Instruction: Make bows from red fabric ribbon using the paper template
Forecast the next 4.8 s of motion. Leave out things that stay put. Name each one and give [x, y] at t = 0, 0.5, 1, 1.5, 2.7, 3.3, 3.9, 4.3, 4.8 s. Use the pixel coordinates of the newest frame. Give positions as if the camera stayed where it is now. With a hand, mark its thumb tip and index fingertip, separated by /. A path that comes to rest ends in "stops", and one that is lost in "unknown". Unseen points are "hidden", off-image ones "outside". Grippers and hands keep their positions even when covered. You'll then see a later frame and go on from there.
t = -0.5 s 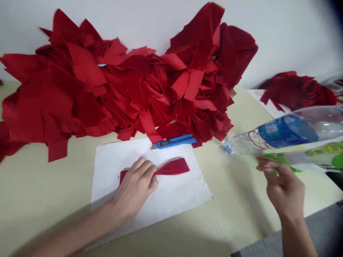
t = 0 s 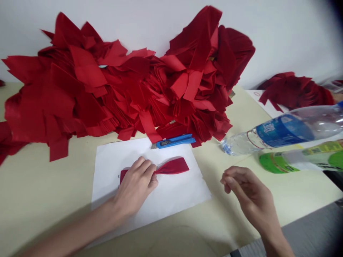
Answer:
red ribbon bow: [155, 171] [155, 171] [155, 171] [155, 171] [176, 183] [185, 169] [165, 164] [156, 166] [152, 162]
clear water bottle with blue label: [282, 131] [281, 136] [282, 136] [277, 139] stops
thin red thread: [237, 166] [226, 163] [236, 170] [244, 178] [204, 168] [206, 167] [177, 167] [166, 168] [165, 160]
left hand: [151, 171]/[156, 177] [150, 171]/[154, 178] [150, 171]/[155, 177] [150, 172]/[154, 178] [171, 186]/[176, 184] [183, 170]/[185, 174] [164, 165]/[167, 172] [156, 164]/[159, 169] [154, 159]/[153, 162]
right hand: [226, 176]/[226, 174] [210, 168]/[220, 168] [212, 186]/[218, 185] [261, 163]/[281, 162] [178, 177]/[175, 185] [169, 198]/[171, 212] [173, 172]/[167, 172] [164, 167]/[163, 170] [166, 157]/[167, 164]

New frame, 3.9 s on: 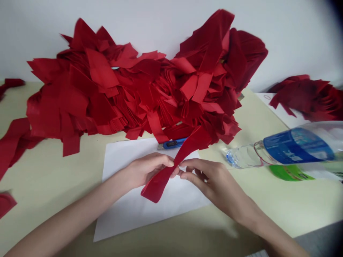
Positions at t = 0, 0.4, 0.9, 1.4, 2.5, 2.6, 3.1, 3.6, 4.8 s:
red ribbon bow: [174, 165] [164, 166] [161, 162] [163, 164] [168, 157] [168, 157] [169, 156] [171, 157] [175, 162]
thin red thread: [185, 168] [174, 169] [174, 161] [170, 165] [168, 158] [168, 158] [170, 158] [171, 159] [171, 161]
left hand: [172, 165]/[175, 173] [164, 164]/[168, 169] [162, 160]/[161, 162] [163, 162]/[165, 165] [169, 156]/[172, 165] [169, 155]/[173, 162] [170, 157]/[176, 157] [171, 160]/[174, 161] [171, 160]/[177, 164]
right hand: [181, 172]/[175, 173] [173, 168]/[171, 170] [175, 158]/[176, 165] [172, 165]/[169, 163] [170, 153]/[171, 159] [170, 153]/[172, 160] [172, 155]/[175, 161] [174, 157]/[174, 159] [176, 161]/[182, 166]

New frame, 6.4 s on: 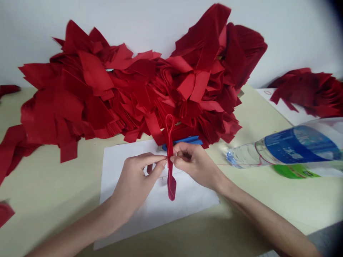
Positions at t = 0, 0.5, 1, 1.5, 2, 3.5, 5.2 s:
red ribbon bow: [170, 158] [171, 161] [169, 160] [167, 161] [162, 161] [174, 188] [180, 221]
clear water bottle with blue label: [297, 146] [297, 146] [297, 146] [297, 146] [297, 146] [300, 151] [299, 155]
thin red thread: [167, 159] [167, 163] [166, 161] [168, 163] [168, 161] [241, 175] hidden
left hand: [163, 162]/[169, 166] [167, 160]/[170, 167] [165, 160]/[174, 162] [169, 163]/[170, 165] [163, 159]/[169, 161] [173, 190]/[171, 195] [179, 225]/[171, 221]
right hand: [174, 159]/[174, 162] [171, 159]/[177, 166] [172, 158]/[172, 163] [169, 160]/[171, 164] [168, 157]/[167, 164] [179, 191]/[179, 203] [189, 210]/[195, 221]

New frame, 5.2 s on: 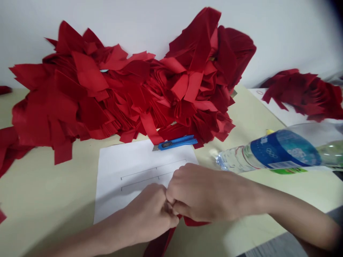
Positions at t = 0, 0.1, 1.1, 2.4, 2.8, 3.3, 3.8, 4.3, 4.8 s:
red ribbon bow: [174, 218] [169, 218] [162, 166] [172, 205] [171, 185] [179, 221] [166, 207] [167, 177] [184, 231]
clear water bottle with blue label: [283, 150] [282, 150] [281, 151] [280, 155] [280, 155] [281, 156] [280, 159] [279, 160] [279, 162]
thin red thread: hidden hidden [238, 178] [235, 184] [180, 184] [178, 181] [176, 179] [175, 177] [199, 183]
right hand: [183, 207]/[189, 217] [180, 207]/[187, 219] [185, 183]/[176, 184] [182, 204]/[178, 206] [185, 179]/[184, 188] [186, 204]/[184, 208] [179, 205]/[178, 207] [183, 174]/[179, 181] [184, 206]/[185, 207]

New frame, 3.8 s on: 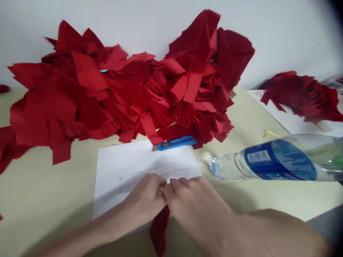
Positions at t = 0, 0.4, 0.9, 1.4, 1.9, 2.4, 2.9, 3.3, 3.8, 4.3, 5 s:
red ribbon bow: [165, 207] [166, 177] [183, 231] [166, 210] [166, 177] [169, 186] [170, 170] [165, 172] [156, 170] [147, 164] [141, 159]
blue utility knife: [175, 143] [175, 143] [175, 143] [175, 143] [175, 143] [175, 143] [175, 143] [175, 143] [175, 143] [174, 143] [170, 153]
clear water bottle with blue label: [278, 160] [277, 161] [277, 163] [274, 167] [275, 168] [274, 169] [274, 169] [274, 169] [268, 155] [259, 149] [251, 146]
thin red thread: [175, 179] [174, 178] [198, 184] [229, 191] [172, 178] hidden hidden hidden [166, 165] [158, 166] [147, 160]
left hand: [164, 194]/[162, 201] [168, 178]/[168, 178] [181, 245]/[187, 243] [165, 198]/[162, 205] [169, 177]/[170, 178] [171, 189]/[174, 191] [171, 172]/[170, 173] [168, 170]/[170, 172] [159, 167]/[159, 172] [150, 160]/[150, 166] [144, 156]/[143, 162]
right hand: [178, 206]/[177, 208] [183, 175]/[178, 181] [183, 206]/[184, 207] [174, 207]/[172, 210] [183, 180]/[177, 186] [171, 181]/[168, 173] [169, 170]/[170, 169] [167, 167]/[167, 171] [173, 161]/[174, 164] [164, 149]/[158, 139] [157, 162]/[154, 155]

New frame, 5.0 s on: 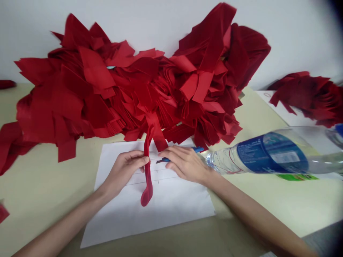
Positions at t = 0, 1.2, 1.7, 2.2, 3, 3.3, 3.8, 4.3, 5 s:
red ribbon bow: [147, 160] [143, 157] [150, 157] [158, 167] [160, 166] [160, 164] stops
blue utility knife: [180, 156] [194, 151] [184, 145] stops
clear water bottle with blue label: [271, 153] [277, 156] stops
left hand: [150, 157]/[150, 163] [152, 157]/[153, 159] [155, 154]/[155, 161] [161, 163]/[165, 166] [162, 163]/[168, 160] [161, 161]/[167, 156] [159, 161]/[168, 163] [165, 171]/[161, 166] [161, 162]/[163, 155]
right hand: [164, 164]/[160, 156] [190, 147]/[181, 149] [171, 149]/[169, 130] [163, 168]/[164, 163] [166, 161]/[167, 168] [165, 160]/[166, 166] [164, 160]/[164, 165] [160, 161]/[163, 164] [162, 159]/[164, 164]

